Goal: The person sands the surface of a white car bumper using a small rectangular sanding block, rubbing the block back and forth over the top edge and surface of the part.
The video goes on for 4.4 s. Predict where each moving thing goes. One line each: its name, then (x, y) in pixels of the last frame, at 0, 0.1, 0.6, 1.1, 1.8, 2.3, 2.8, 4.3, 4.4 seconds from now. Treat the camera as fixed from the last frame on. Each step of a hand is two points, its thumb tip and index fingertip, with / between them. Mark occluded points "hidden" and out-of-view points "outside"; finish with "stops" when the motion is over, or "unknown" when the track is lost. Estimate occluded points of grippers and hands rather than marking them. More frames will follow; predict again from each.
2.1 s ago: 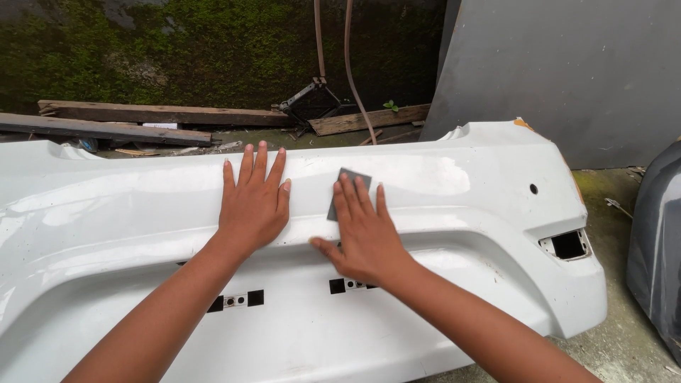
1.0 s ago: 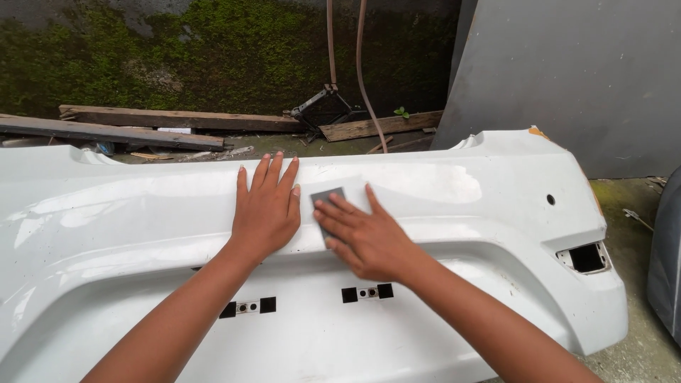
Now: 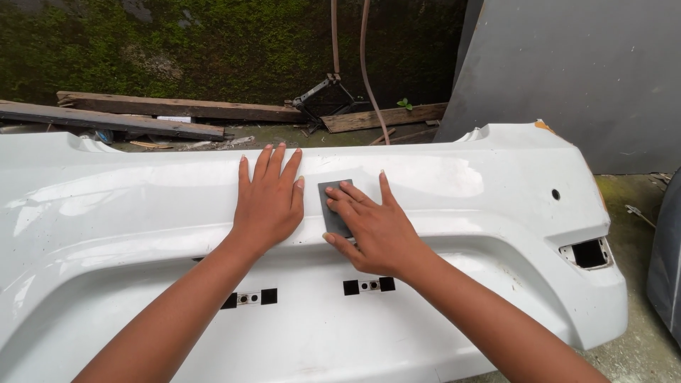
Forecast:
small gray sanding block: (337, 209) (338, 209) (332, 212) (344, 163) (340, 182) (357, 177) (358, 212) (336, 181) (342, 160)
right hand: (325, 237)/(331, 203) (314, 257)/(327, 212) (316, 261)/(318, 210) (336, 175)/(338, 147) (339, 206)/(325, 184) (361, 201)/(346, 176) (355, 240)/(348, 210) (337, 205)/(323, 178) (341, 181)/(334, 155)

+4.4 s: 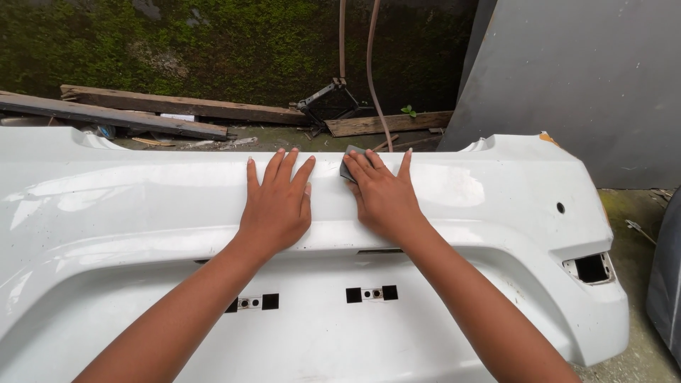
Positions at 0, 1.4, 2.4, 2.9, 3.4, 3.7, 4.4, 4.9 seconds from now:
small gray sanding block: (353, 165) (336, 193) (354, 189) (344, 203) (353, 194) (353, 186) (362, 162) (348, 180)
left hand: (303, 188)/(313, 163) (289, 191)/(313, 164) (294, 189)/(313, 162) (319, 194)/(326, 178) (318, 191)/(326, 176) (319, 192)/(326, 175) (319, 193)/(324, 170) (328, 197)/(324, 164)
right hand: (351, 186)/(345, 159) (340, 215)/(325, 190) (352, 203)/(343, 183) (333, 229)/(329, 206) (345, 203)/(340, 186) (358, 203)/(348, 169) (343, 161)/(356, 144) (330, 187)/(340, 158)

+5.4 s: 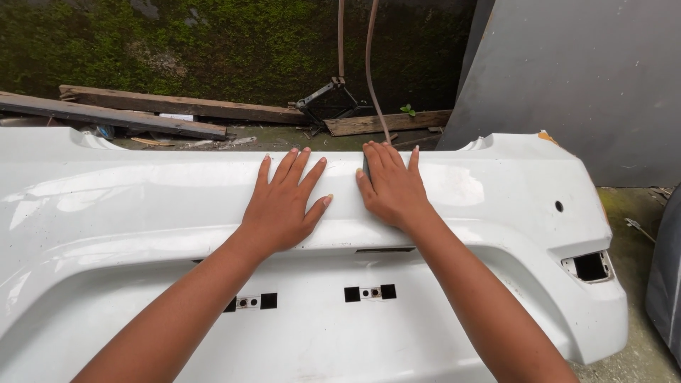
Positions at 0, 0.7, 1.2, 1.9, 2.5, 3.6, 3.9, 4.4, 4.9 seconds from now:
small gray sanding block: (369, 169) (373, 186) (375, 212) (395, 179) hidden (367, 209) (387, 198) (380, 220) (333, 225)
left hand: (328, 198)/(323, 165) (329, 198)/(325, 164) (330, 197)/(325, 164) (329, 194)/(325, 163) (325, 191)/(325, 163) (323, 193)/(324, 165) (323, 192)/(323, 163) (321, 191)/(321, 163) (314, 189)/(321, 163)
right hand: (358, 172)/(365, 149) (370, 195)/(367, 164) (377, 227)/(365, 195) (393, 194)/(392, 160) (337, 189)/(333, 158) (367, 225)/(354, 190) (390, 214)/(381, 181) (376, 248)/(368, 209) (320, 252)/(317, 212)

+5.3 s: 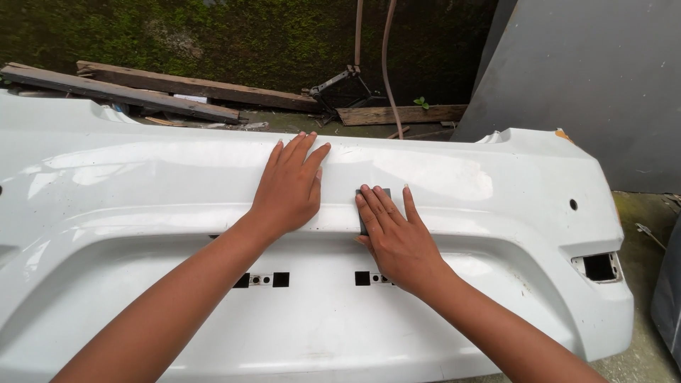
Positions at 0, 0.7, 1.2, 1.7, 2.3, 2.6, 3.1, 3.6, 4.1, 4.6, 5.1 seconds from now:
small gray sanding block: (371, 212) (314, 181) (329, 151) (357, 156) (326, 167) (309, 155) (290, 165) (319, 156) (347, 175) (311, 210) (337, 216)
left hand: (315, 171)/(327, 149) (265, 194)/(265, 168) (268, 199)/(266, 168) (266, 201)/(267, 171) (288, 201)/(296, 173) (271, 187)/(267, 154) (269, 186)/(270, 153) stops
right hand: (360, 236)/(357, 198) (300, 199)/(299, 165) (320, 160)/(325, 130) (356, 159)/(358, 132) (321, 180)/(317, 151) (308, 156)/(308, 133) (291, 178)/(276, 149) (322, 157)/(316, 134) (347, 182)/(341, 155) (308, 228)/(298, 196) (336, 236)/(321, 204)

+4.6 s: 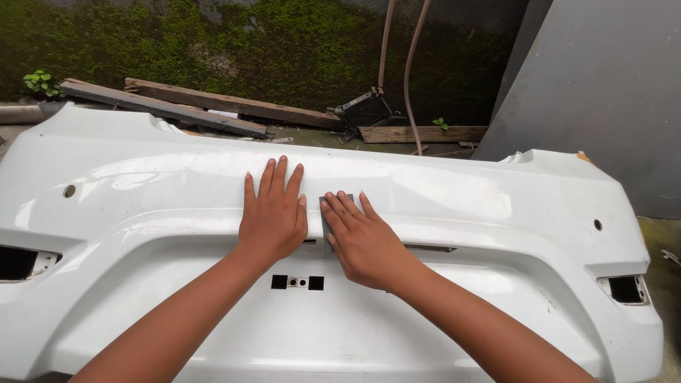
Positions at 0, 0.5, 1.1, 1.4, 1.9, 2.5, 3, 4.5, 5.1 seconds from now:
small gray sanding block: (334, 221) (358, 228) (388, 224) (376, 222) (351, 220) (328, 218) (374, 224) (436, 228) (414, 230)
left hand: (299, 199)/(301, 170) (297, 201)/(300, 170) (298, 200)/(300, 170) (299, 199)/(301, 169) (300, 199)/(302, 170) (302, 200)/(302, 171) (299, 200)/(301, 170) (344, 228)/(356, 209) (359, 229)/(370, 210)
right hand: (331, 237)/(322, 208) (356, 247)/(343, 216) (387, 242)/(374, 214) (373, 240)/(363, 212) (350, 238)/(340, 209) (324, 237)/(315, 208) (369, 241)/(362, 213) (426, 241)/(418, 234) (404, 248)/(395, 237)

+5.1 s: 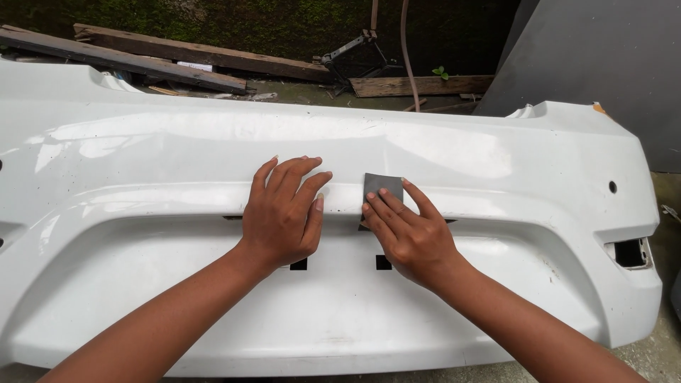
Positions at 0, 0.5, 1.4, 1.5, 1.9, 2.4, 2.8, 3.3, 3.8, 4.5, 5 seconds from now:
small gray sanding block: (382, 199) (382, 204) (401, 199) (400, 199) (384, 200) (369, 200) (355, 199) (353, 198) (354, 199) (344, 194) (381, 154)
left hand: (315, 200)/(329, 177) (318, 203)/(332, 181) (319, 204)/(330, 182) (318, 205)/(330, 182) (317, 204)/(330, 182) (317, 205)/(329, 182) (316, 205)/(328, 183) (317, 204)/(329, 183) (318, 205)/(329, 184) (315, 204)/(327, 182) (319, 200)/(328, 158)
right hand: (371, 220)/(360, 208) (373, 232)/(370, 199) (402, 217)/(384, 214) (402, 217)/(383, 214) (382, 220)/(365, 212) (365, 222)/(349, 212) (352, 223)/(335, 212) (353, 220)/(334, 210) (354, 220)/(335, 210) (329, 219)/(321, 205) (381, 163)/(379, 143)

